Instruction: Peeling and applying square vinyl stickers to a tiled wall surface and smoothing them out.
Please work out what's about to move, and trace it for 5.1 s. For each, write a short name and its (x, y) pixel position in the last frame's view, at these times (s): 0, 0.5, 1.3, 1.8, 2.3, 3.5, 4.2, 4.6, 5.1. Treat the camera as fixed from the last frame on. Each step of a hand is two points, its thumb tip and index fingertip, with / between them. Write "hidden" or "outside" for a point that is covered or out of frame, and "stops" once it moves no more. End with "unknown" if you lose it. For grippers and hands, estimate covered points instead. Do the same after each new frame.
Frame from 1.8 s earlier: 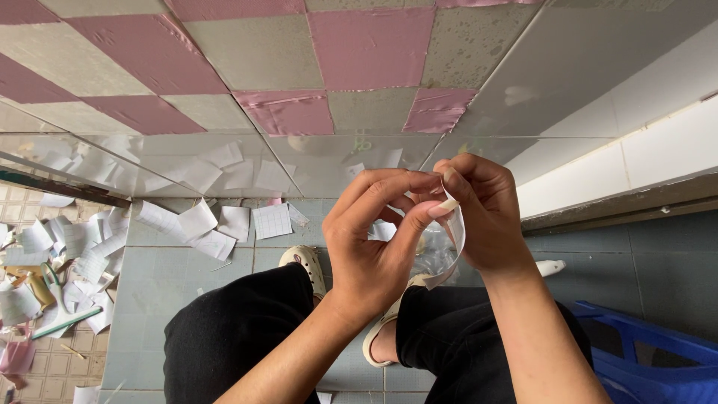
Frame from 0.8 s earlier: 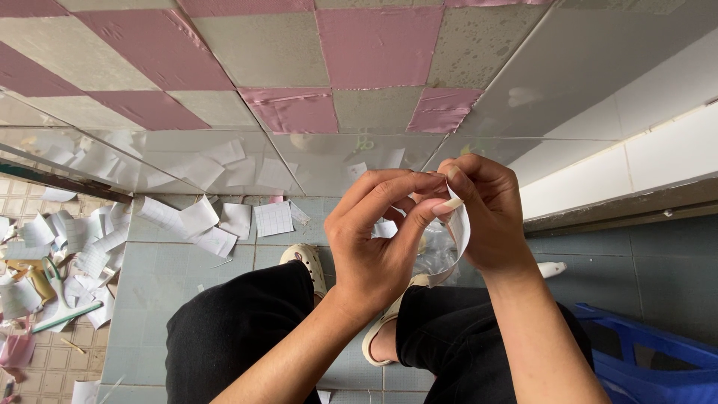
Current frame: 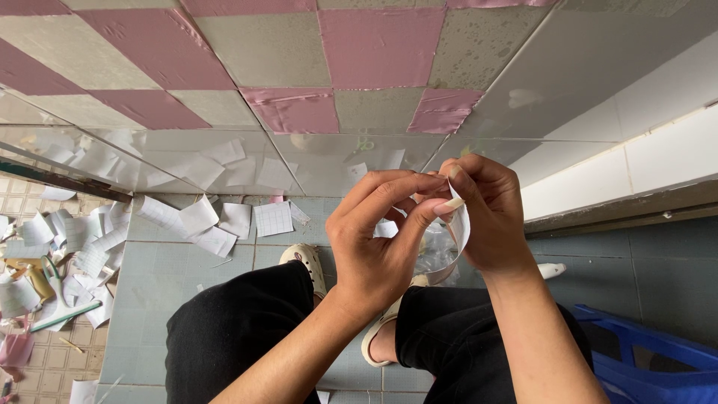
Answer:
square vinyl sticker with white grid backing: (460, 231) (460, 230) (460, 231) (465, 238) (463, 238) (439, 221) (440, 241) (442, 247) (443, 246)
left hand: (446, 195)/(442, 191) (443, 194)/(442, 191) (444, 195)/(442, 189) (435, 190)/(438, 195) (433, 189)/(431, 188) (431, 191)/(439, 186) (445, 201)/(451, 178) (447, 203)/(443, 182) (453, 204)/(447, 184)
right hand: (454, 169)/(446, 195) (452, 170)/(448, 195) (450, 168)/(445, 194) (440, 174)/(446, 205) (443, 175)/(444, 201) (461, 177)/(466, 169) (463, 183)/(455, 178) (457, 188)/(447, 189) (458, 188)/(447, 187)

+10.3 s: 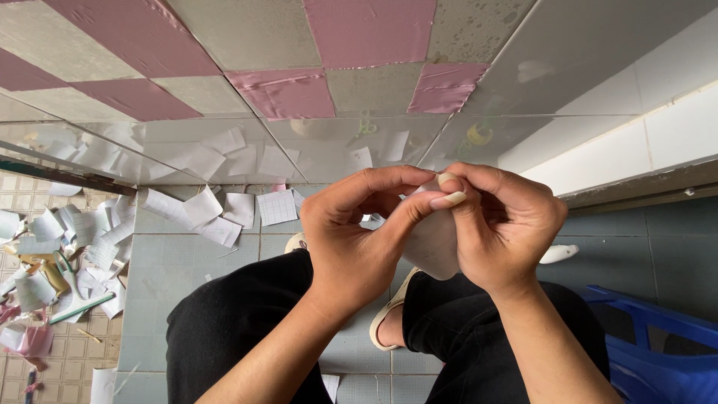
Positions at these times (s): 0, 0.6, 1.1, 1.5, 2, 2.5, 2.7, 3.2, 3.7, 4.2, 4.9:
square vinyl sticker with white grid backing: (432, 235) (431, 236) (431, 234) (431, 233) (431, 232) (430, 233) (428, 236) (544, 274) (535, 293) stops
left hand: (443, 191)/(430, 180) (440, 190)/(433, 185) (439, 193)/(432, 188) (440, 192)/(432, 194) (439, 191)/(432, 192) (441, 190)/(433, 187) (438, 188)/(430, 184) (504, 313)/(493, 182) (498, 254)/(479, 209) (499, 260)/(480, 206) (499, 264)/(481, 207)
right hand: (453, 178)/(445, 182) (452, 177)/(443, 182) (452, 177)/(448, 175) (451, 179)/(446, 178) (451, 177)/(447, 179) (451, 174)/(443, 181) (442, 179)/(435, 181) (500, 173)/(481, 209) (493, 193)/(482, 231) stops

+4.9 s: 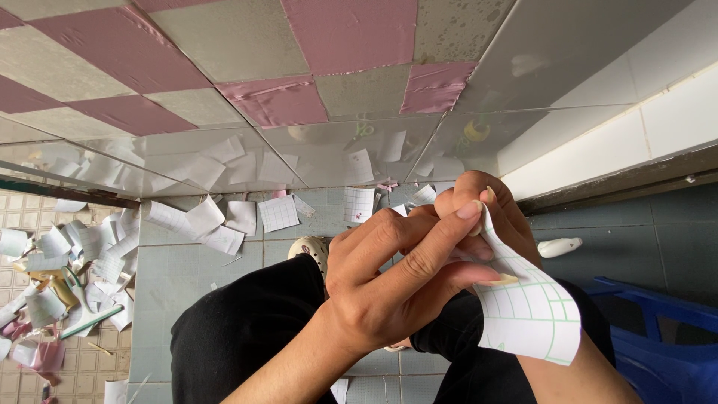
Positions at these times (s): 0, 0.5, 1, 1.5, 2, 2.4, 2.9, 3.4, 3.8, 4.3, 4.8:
left hand: (490, 266)/(468, 210) (488, 265)/(465, 210) (487, 265)/(465, 208) (484, 261)/(466, 208) (480, 257)/(465, 210) (479, 256)/(465, 211) (478, 251)/(464, 209) (477, 251)/(464, 209) stops

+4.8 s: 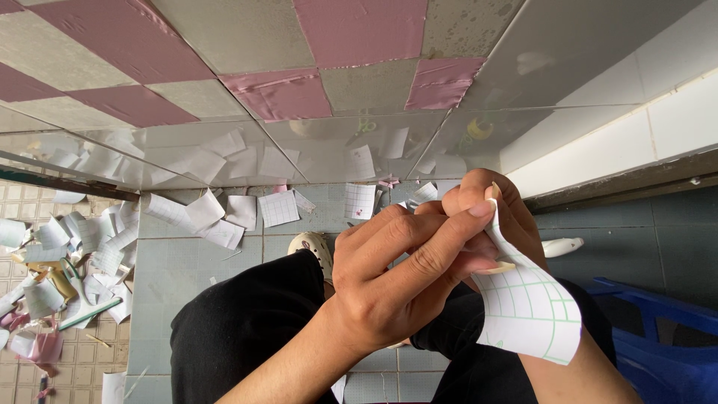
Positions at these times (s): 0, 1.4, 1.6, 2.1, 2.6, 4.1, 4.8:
square vinyl sticker with white grid backing: (524, 293) (524, 291) (523, 291) (496, 282) (462, 231) (406, 212) (399, 201)
left hand: (483, 248)/(477, 213) (478, 245)/(476, 209) (481, 244)/(478, 210) (474, 234)/(446, 182) (419, 178)/(403, 192) (457, 208)/(458, 176) (457, 204)/(459, 180)
right hand: (488, 191)/(473, 228) (489, 191)/(476, 229) (489, 193)/(474, 228) (465, 194)/(446, 206) (449, 184)/(441, 185) (459, 222)/(442, 177) (451, 224)/(436, 197)

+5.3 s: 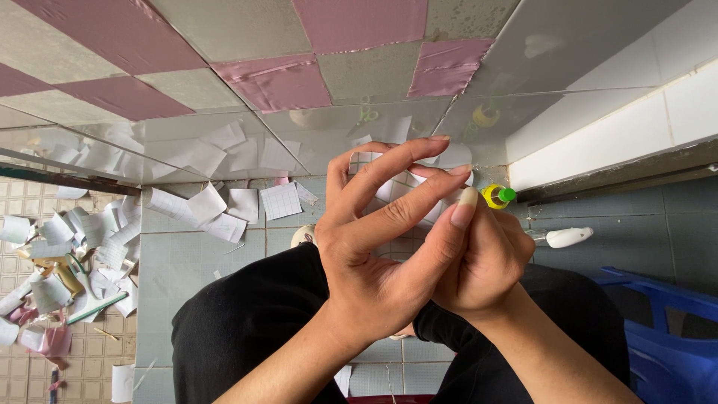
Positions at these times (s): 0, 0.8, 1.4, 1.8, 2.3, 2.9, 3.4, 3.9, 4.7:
square vinyl sticker with white grid backing: (399, 195) (400, 194) (397, 193) (396, 193) (412, 211) (412, 211) (410, 211) (395, 210) (396, 208)
left hand: (464, 200)/(464, 177) (465, 202)/(467, 181) (460, 200)/(464, 181) (459, 197)/(464, 183) (455, 198)/(458, 187) (454, 196)/(455, 189) (455, 196)/(453, 187) (442, 183)/(445, 190) (394, 143)/(397, 145)
right hand: (457, 219)/(438, 194) (455, 221)/(441, 203) (453, 218)/(439, 209) (452, 217)/(438, 204) (444, 218)/(441, 222) (444, 217)/(441, 213) (443, 217)/(440, 221) (447, 205)/(438, 221) unknown

